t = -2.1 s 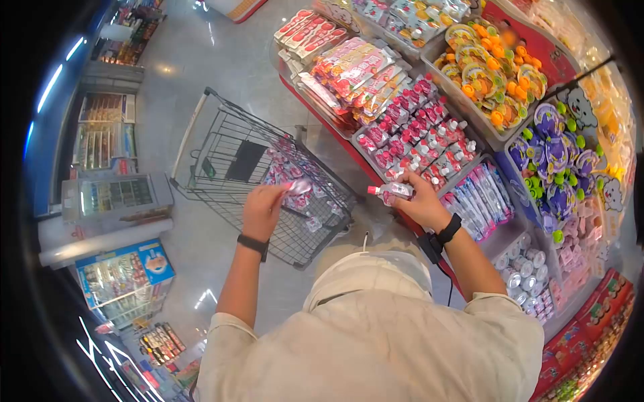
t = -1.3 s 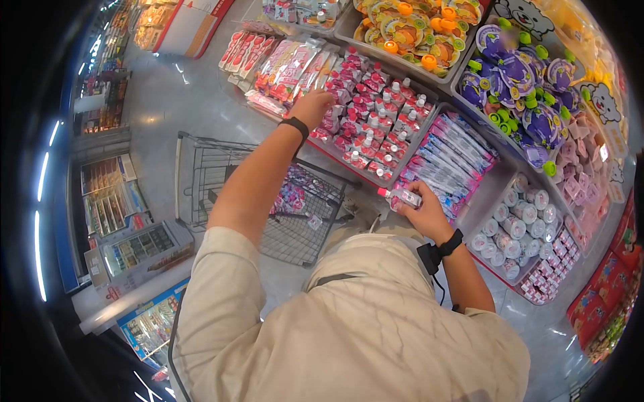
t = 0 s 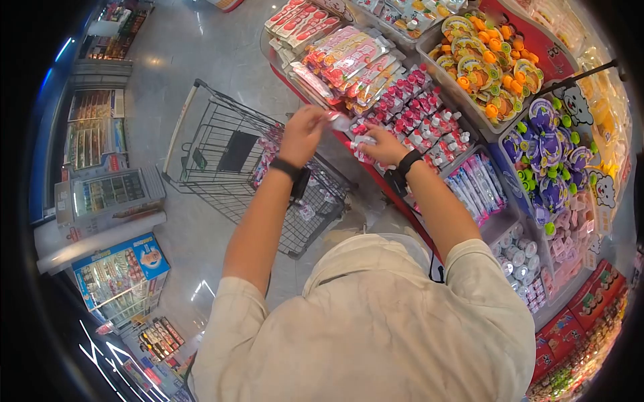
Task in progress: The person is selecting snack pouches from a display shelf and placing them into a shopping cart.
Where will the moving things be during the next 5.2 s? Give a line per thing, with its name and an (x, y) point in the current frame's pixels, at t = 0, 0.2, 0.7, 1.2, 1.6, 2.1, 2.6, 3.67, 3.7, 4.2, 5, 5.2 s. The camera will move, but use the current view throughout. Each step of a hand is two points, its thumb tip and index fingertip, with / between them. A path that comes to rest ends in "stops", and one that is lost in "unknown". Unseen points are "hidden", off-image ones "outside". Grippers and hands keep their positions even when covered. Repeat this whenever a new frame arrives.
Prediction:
pink spouted jelly pouch: (339, 122) (372, 107) (384, 111) (374, 123) (375, 118) (379, 114) (381, 116) hidden hidden hidden hidden hidden
small bunch of pink spouted pouches: (362, 147) (362, 149) (394, 177) (414, 186) (408, 201) (408, 199) (418, 193) (399, 187) (396, 181) (342, 193) (370, 114) (372, 116)
left hand: (326, 121)/(329, 117) (363, 102)/(367, 101) (378, 114)/(384, 114) (366, 135)/(368, 117) (368, 123)/(371, 114) (377, 109)/(377, 101) (384, 127)/(371, 102) (381, 159)/(375, 138) (380, 169)/(377, 149) (346, 197)/(343, 181) (362, 120)/(373, 117) (361, 120)/(370, 114)
right hand: (358, 145)/(363, 135) (360, 152)/(365, 141) (391, 180)/(395, 167) (409, 186)/(414, 176) (406, 201)/(410, 194) (407, 199)/(411, 190) (414, 191)/(419, 185) (406, 181)/(402, 177) (403, 177)/(398, 173) (352, 192)/(346, 177) (434, 223)/(433, 211) (445, 240)/(444, 230)

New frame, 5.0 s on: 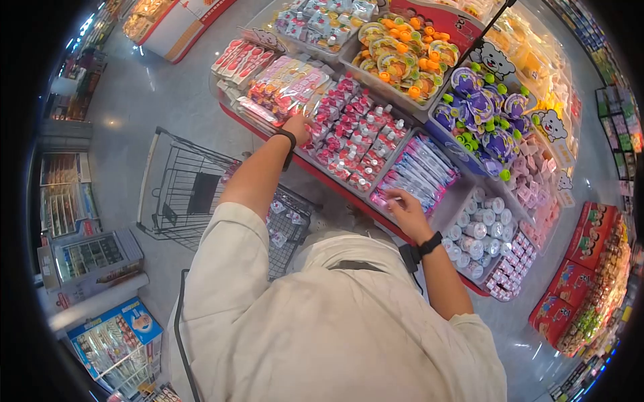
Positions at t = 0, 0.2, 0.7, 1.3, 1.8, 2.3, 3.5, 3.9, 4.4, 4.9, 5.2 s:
pink spouted jelly pouch: hidden hidden hidden hidden hidden hidden (274, 156) (302, 136) (305, 136) (304, 135) (308, 131)
pink spouted jelly pouch: hidden hidden hidden hidden hidden (241, 198) (308, 223) (342, 216) (355, 216) stops
left hand: (306, 134)/(315, 129) (304, 133)/(311, 127) (305, 148)/(286, 127) (265, 255)/(264, 252) (265, 229)/(258, 230) (251, 215)/(238, 209) (285, 161)/(270, 147) (313, 143)/(297, 129) (316, 142)/(301, 132) (317, 144)/(297, 123) (321, 137)/(302, 122)
right hand: (389, 202)/(385, 193) (407, 217)/(403, 210) (402, 205)/(399, 199) (299, 235)/(301, 233) (271, 232)/(266, 227) (247, 204)/(240, 193) (311, 232)/(306, 222) (348, 223)/(343, 213) (358, 223)/(355, 213) (361, 217)/(361, 207) (359, 221)/(357, 212)

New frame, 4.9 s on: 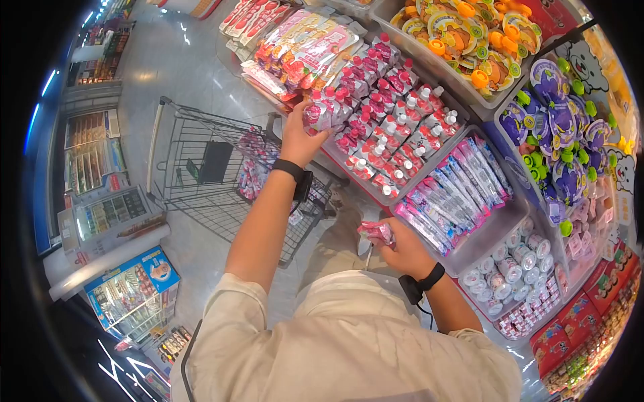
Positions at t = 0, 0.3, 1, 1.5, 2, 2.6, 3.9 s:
pink spouted jelly pouch: (377, 232) (374, 233) (376, 230) (385, 233) (355, 226) (408, 115) (406, 64)
left hand: (333, 131)/(309, 100) (340, 122)/(317, 97) (345, 119)/(319, 98) (341, 144)/(297, 104) (350, 234)/(353, 206) (314, 200)/(320, 181) (255, 220)/(264, 212)
right hand: (375, 242)/(377, 227) (372, 244)/(373, 230) (374, 238)/(377, 225) (380, 243)/(385, 226) (355, 239)/(356, 213) (409, 115)/(412, 114) (403, 65)/(414, 62)

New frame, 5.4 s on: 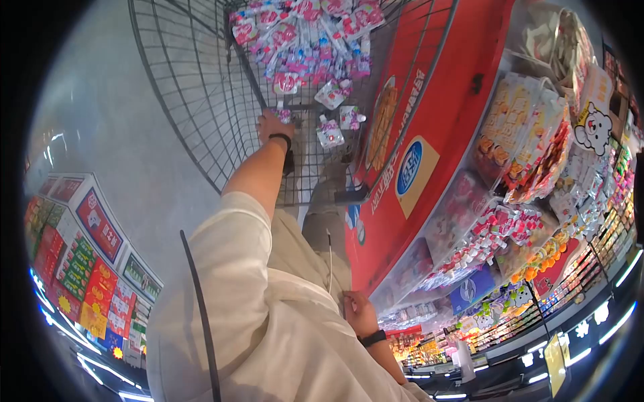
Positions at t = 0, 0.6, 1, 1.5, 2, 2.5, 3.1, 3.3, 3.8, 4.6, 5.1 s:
pink spouted jelly pouch: (287, 82) (292, 85) (300, 128) (477, 286) (524, 240) (523, 239) (522, 234) (521, 226) hidden hidden hidden
pink spouted jelly pouch: hidden hidden hidden hidden hidden hidden hidden hidden hidden (360, 24) (252, 161)
left hand: (295, 125)/(268, 111) (301, 89)/(281, 92) (308, 131)/(297, 119) (461, 298)/(469, 273) (442, 289)/(447, 276) (433, 276)/(438, 266) (433, 269)/(434, 268) (430, 263)/(431, 261) (308, 110)/(302, 103) (368, 35)/(350, 13) (226, 150)/(249, 148)
right hand: (348, 298)/(346, 294) (347, 275)/(345, 271) (390, 276)/(388, 267) (479, 289)/(484, 282) (519, 237)/(521, 235) (516, 240)/(519, 238) (514, 235)/(509, 237) (515, 243)/(516, 242) (399, 276)/(404, 276) (369, 218)/(371, 211) (326, 20)/(352, 9)

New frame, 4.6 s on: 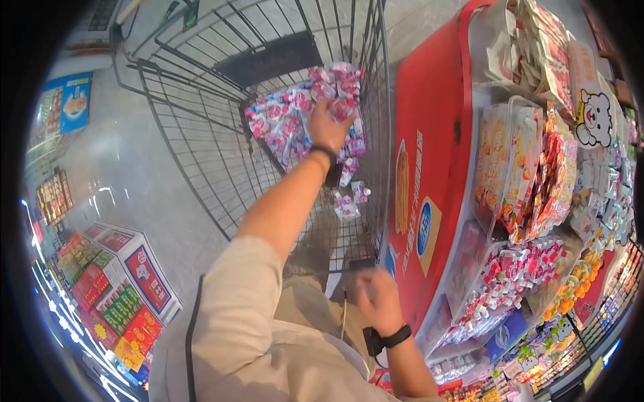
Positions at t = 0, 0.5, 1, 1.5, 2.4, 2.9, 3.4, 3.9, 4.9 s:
pink spouted jelly pouch: (341, 109) (265, 241) (248, 288) (384, 306) (539, 282) (544, 292) hidden hidden hidden
pink spouted jelly pouch: hidden hidden hidden (443, 324) (462, 369) (469, 367) (529, 307) (518, 281) (519, 330)
left hand: (351, 117)/(331, 101) (246, 233)/(262, 231) (230, 277)/(248, 267) (374, 299)/(390, 292) (535, 285)/(543, 281) (537, 295)/(548, 292) (477, 333)/(485, 329) (461, 336)/(466, 334) (499, 339)/(522, 329)
right hand: (360, 282)/(361, 276) (313, 112)/(333, 94) (302, 112)/(314, 97) (438, 333)/(445, 312) (461, 372)/(469, 359) (467, 372)/(476, 357) (522, 311)/(538, 304) (526, 281)/(527, 278) (516, 332)/(528, 326)

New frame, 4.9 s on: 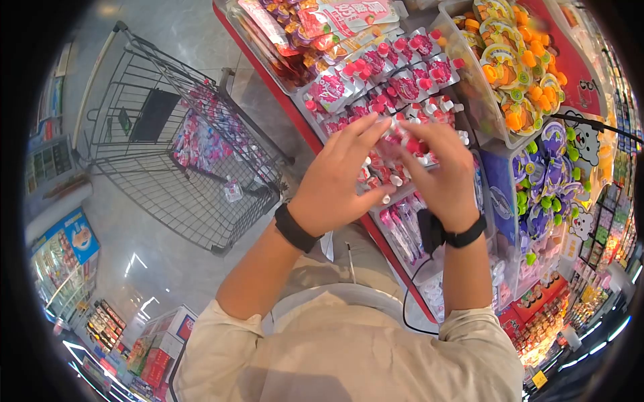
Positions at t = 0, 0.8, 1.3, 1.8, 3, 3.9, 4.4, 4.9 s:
pink spouted jelly pouch: (395, 138) (392, 101) (396, 95) (402, 102) (399, 97) hidden hidden hidden
pink spouted jelly pouch: hidden hidden hidden hidden hidden hidden (182, 130) (191, 162)
left hand: (382, 173)/(386, 129) (400, 119)/(385, 79) (402, 110)/(390, 82) (404, 117)/(400, 87) (398, 104)/(396, 85) (208, 214)/(204, 209) (213, 199)/(215, 196) (179, 173)/(187, 172)
right hand: (403, 146)/(406, 122) (414, 113)/(405, 94) (415, 112)/(405, 97) (431, 112)/(434, 99) (438, 150)/(439, 134) (225, 219)/(226, 211) (185, 135)/(182, 123) (191, 167)/(197, 163)

